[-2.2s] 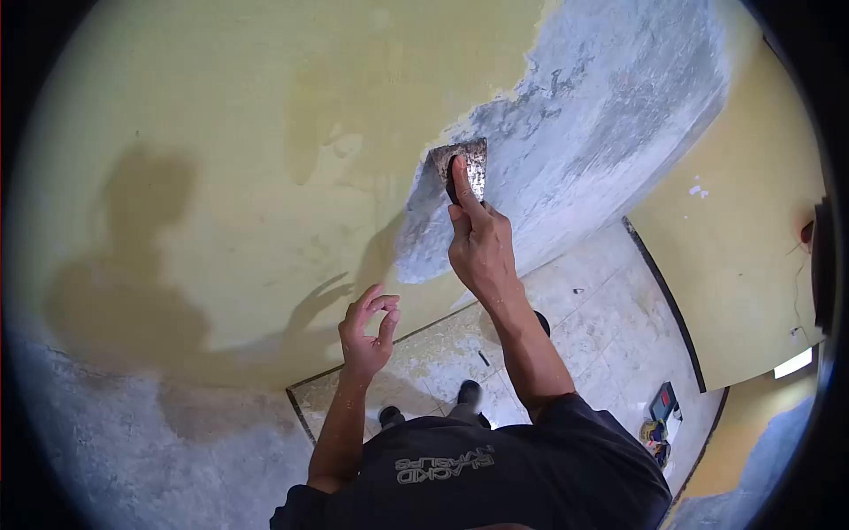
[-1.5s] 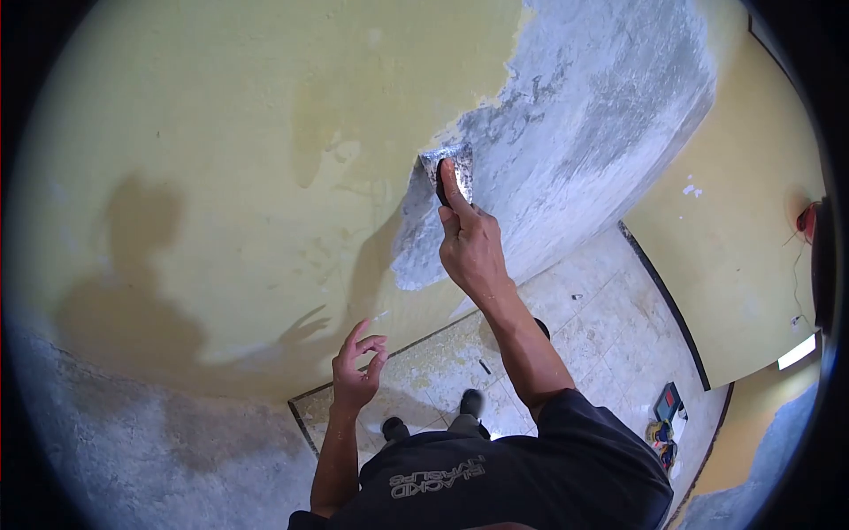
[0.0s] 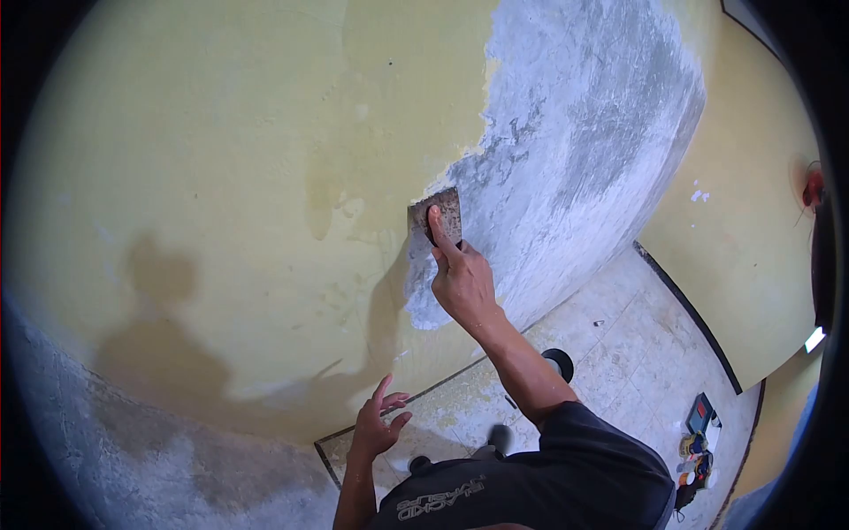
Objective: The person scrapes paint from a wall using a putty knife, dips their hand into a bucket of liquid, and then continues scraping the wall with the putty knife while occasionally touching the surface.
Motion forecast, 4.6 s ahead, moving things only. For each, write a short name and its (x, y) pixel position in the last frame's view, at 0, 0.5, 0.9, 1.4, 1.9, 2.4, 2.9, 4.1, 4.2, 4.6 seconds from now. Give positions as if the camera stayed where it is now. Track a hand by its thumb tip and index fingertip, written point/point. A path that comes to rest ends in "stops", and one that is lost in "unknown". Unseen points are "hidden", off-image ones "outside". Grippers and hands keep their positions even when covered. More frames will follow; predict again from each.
metal putty knife with wooden handle: (440, 232) (441, 236) (443, 242) (443, 236) (444, 240) (442, 235) (470, 222) (426, 246) (428, 237) (425, 239)
left hand: (412, 416)/(389, 376) (406, 420)/(380, 380) (404, 423)/(380, 383) (422, 414)/(407, 371) (382, 325)/(374, 277) (384, 276)/(369, 230) (394, 296)/(362, 249) (438, 272)/(417, 237) (441, 266)/(424, 230) (439, 270)/(421, 236)
right hand: (441, 255)/(433, 211) (441, 261)/(433, 214) (442, 266)/(436, 218) (439, 261)/(437, 212) (439, 262)/(438, 215) (436, 256)/(437, 207) (453, 224)/(483, 166) (517, 334)/(502, 321) (517, 333)/(501, 317) (511, 340)/(492, 320)

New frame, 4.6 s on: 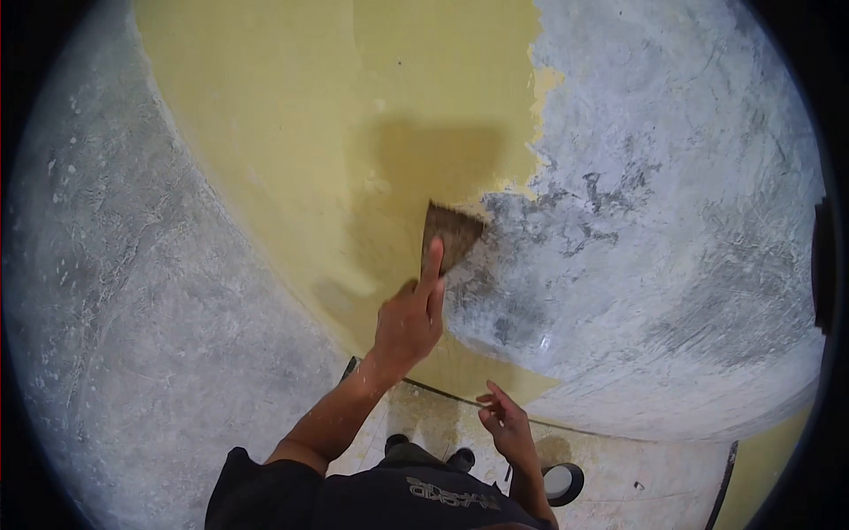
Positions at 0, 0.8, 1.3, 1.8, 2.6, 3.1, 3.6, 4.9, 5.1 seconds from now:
metal putty knife with wooden handle: (442, 254) (441, 260) (455, 275) (472, 268) (470, 244) (474, 265) (478, 266) (473, 272) (478, 263)
left hand: (439, 290)/(434, 248) (440, 293)/(433, 247) (437, 327)/(407, 271) (441, 325)/(444, 350) (426, 308)/(442, 338) (437, 326)/(449, 354) (442, 324)/(447, 351) (437, 328)/(447, 359) (442, 319)/(449, 347)
right hand: (480, 413)/(489, 383) (458, 291)/(494, 250) (457, 269)/(455, 265) (465, 244)/(468, 253) (451, 220)/(461, 236) (466, 238)/(472, 250) (469, 240)/(474, 252) (465, 254)/(468, 264) (465, 238)/(473, 248)

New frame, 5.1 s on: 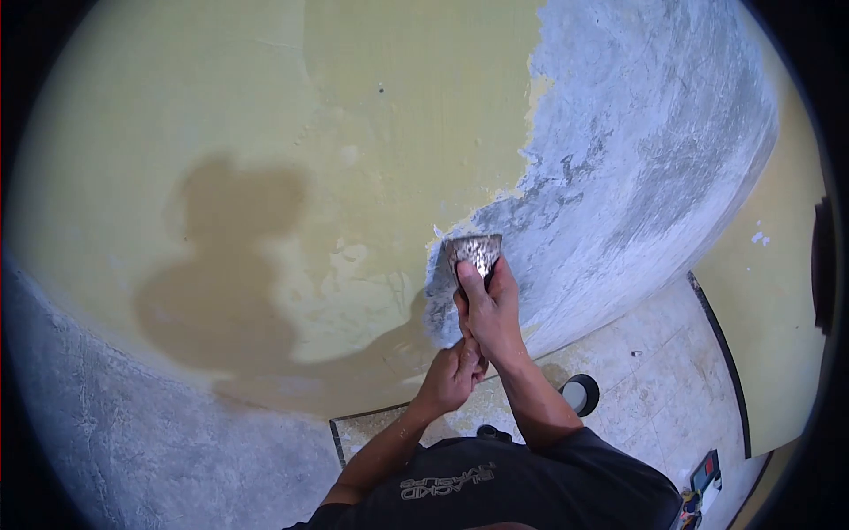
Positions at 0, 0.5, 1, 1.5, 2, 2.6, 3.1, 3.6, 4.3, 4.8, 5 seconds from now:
metal putty knife with wooden handle: (474, 276) (483, 276) (481, 270) (480, 271) (490, 267) (502, 263) (500, 266) (498, 265) (492, 257) (494, 247) (488, 269)
left hand: (470, 342)/(481, 360) (487, 340)/(495, 370) (478, 336)/(490, 362) (478, 337)/(491, 361) (485, 331)/(495, 354) (495, 327)/(509, 350) (498, 328)/(510, 354) (493, 323)/(508, 351) (488, 321)/(501, 346) (494, 315)/(505, 341) (484, 331)/(499, 358)
right hand: (461, 260)/(466, 265) (470, 259)/(477, 263) (466, 258)/(472, 260) (464, 262)/(473, 264) (478, 257)/(482, 263) (489, 252)/(494, 255) (486, 251)/(493, 257) (483, 251)/(490, 257) (476, 243)/(486, 251) (475, 236)/(487, 238) (471, 257)/(481, 264)

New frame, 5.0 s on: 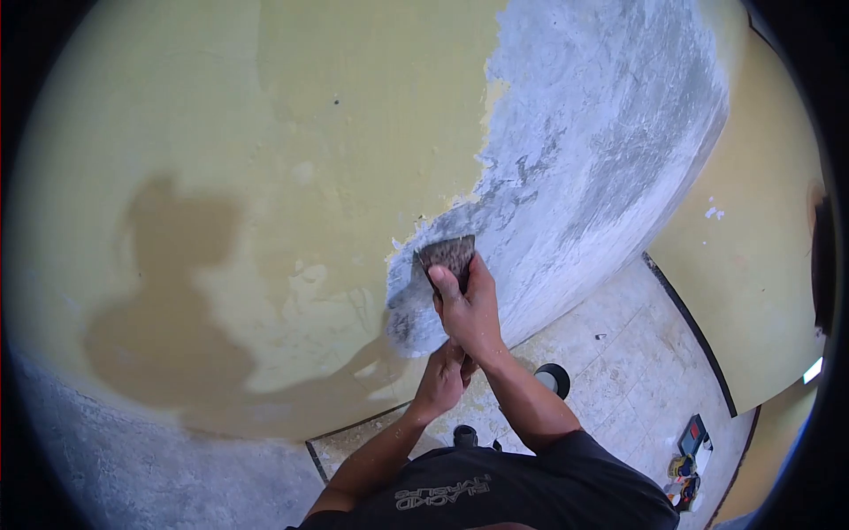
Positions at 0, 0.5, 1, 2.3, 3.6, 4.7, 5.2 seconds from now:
metal putty knife with wooden handle: (448, 276) (434, 255) (445, 282) (461, 272) (429, 274) (447, 277) (439, 258)
left hand: (452, 337)/(470, 362) (437, 328)/(452, 356) (448, 341)/(462, 370) (460, 327)/(475, 351) (435, 335)/(451, 356) (445, 336)/(456, 371) (439, 331)/(458, 364)
right hand: (431, 266)/(441, 271) (414, 249)/(428, 252) (428, 269)/(434, 274) (448, 259)/(455, 261) (415, 265)/(426, 267) (430, 268)/(435, 274) (422, 251)/(430, 256)

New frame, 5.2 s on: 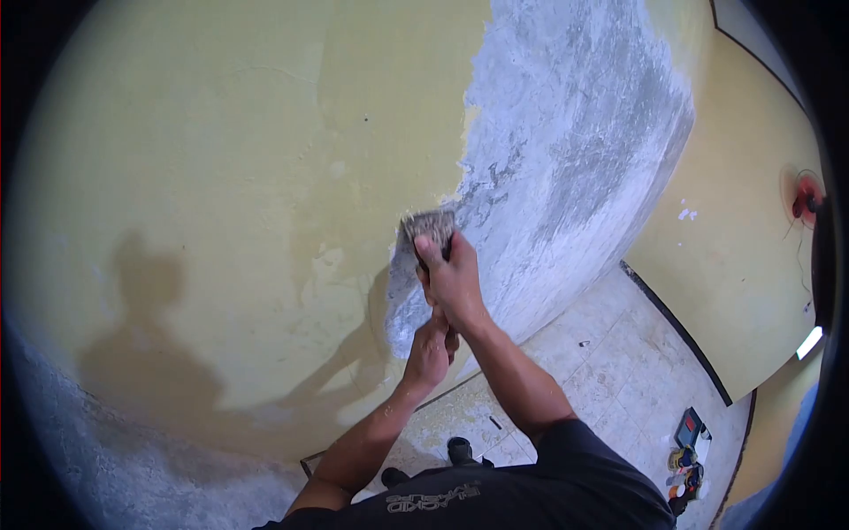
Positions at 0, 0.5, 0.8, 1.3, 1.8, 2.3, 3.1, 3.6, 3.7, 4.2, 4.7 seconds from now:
metal putty knife with wooden handle: (431, 246) (430, 256) (435, 258) (445, 255) (451, 243) (453, 229) (469, 239) (462, 215) (465, 236) (461, 219) (458, 226)
left hand: (434, 309)/(451, 341) (439, 312)/(454, 344) (448, 310)/(466, 336) (456, 304)/(470, 330) (455, 302)/(474, 338) (454, 283)/(475, 320) (473, 292)/(488, 329) (468, 272)/(488, 307) (470, 287)/(486, 323) (471, 278)/(490, 311) (471, 280)/(489, 314)
right hand: (419, 238)/(424, 244) (416, 247)/(423, 254) (423, 253)/(426, 260) (434, 242)/(439, 254) (440, 232)/(448, 244) (445, 213)/(448, 224) (454, 230)/(457, 234) (451, 209)/(455, 209) (454, 226)/(457, 224) (451, 215)/(457, 216) (447, 221)/(459, 222)

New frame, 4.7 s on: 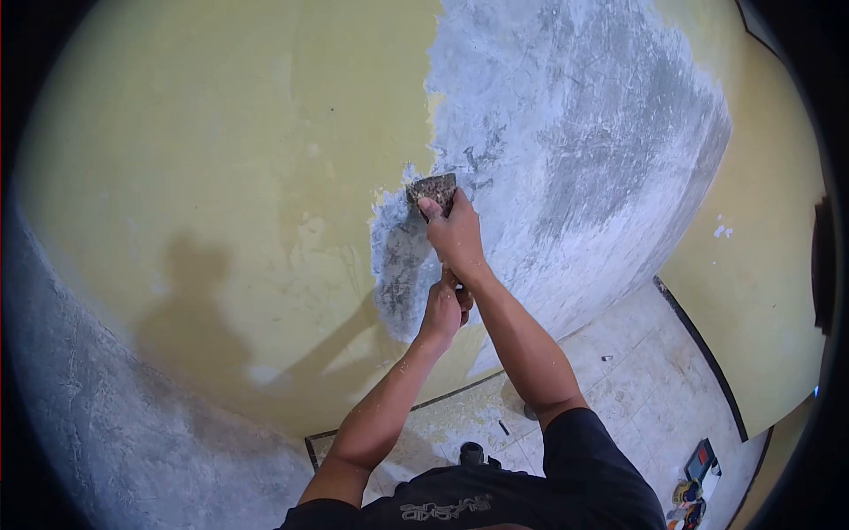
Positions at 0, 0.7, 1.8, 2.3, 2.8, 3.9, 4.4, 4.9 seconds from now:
metal putty knife with wooden handle: (435, 207) (432, 197) (421, 223) (416, 197) (447, 271) (455, 221) (452, 223) (456, 209)
left hand: (444, 259)/(462, 294) (439, 253)/(456, 291) (428, 275)/(446, 307) (419, 250)/(439, 278) (451, 320)/(467, 338) (460, 280)/(466, 263) (464, 291)/(468, 278) (471, 277)/(478, 287)
right hand: (423, 201)/(440, 205) (422, 193)/(437, 195) (408, 214)/(427, 218) (406, 190)/(415, 195) (443, 300)/(451, 262) (449, 247)/(455, 203) (444, 239)/(442, 199) (448, 228)/(444, 188)

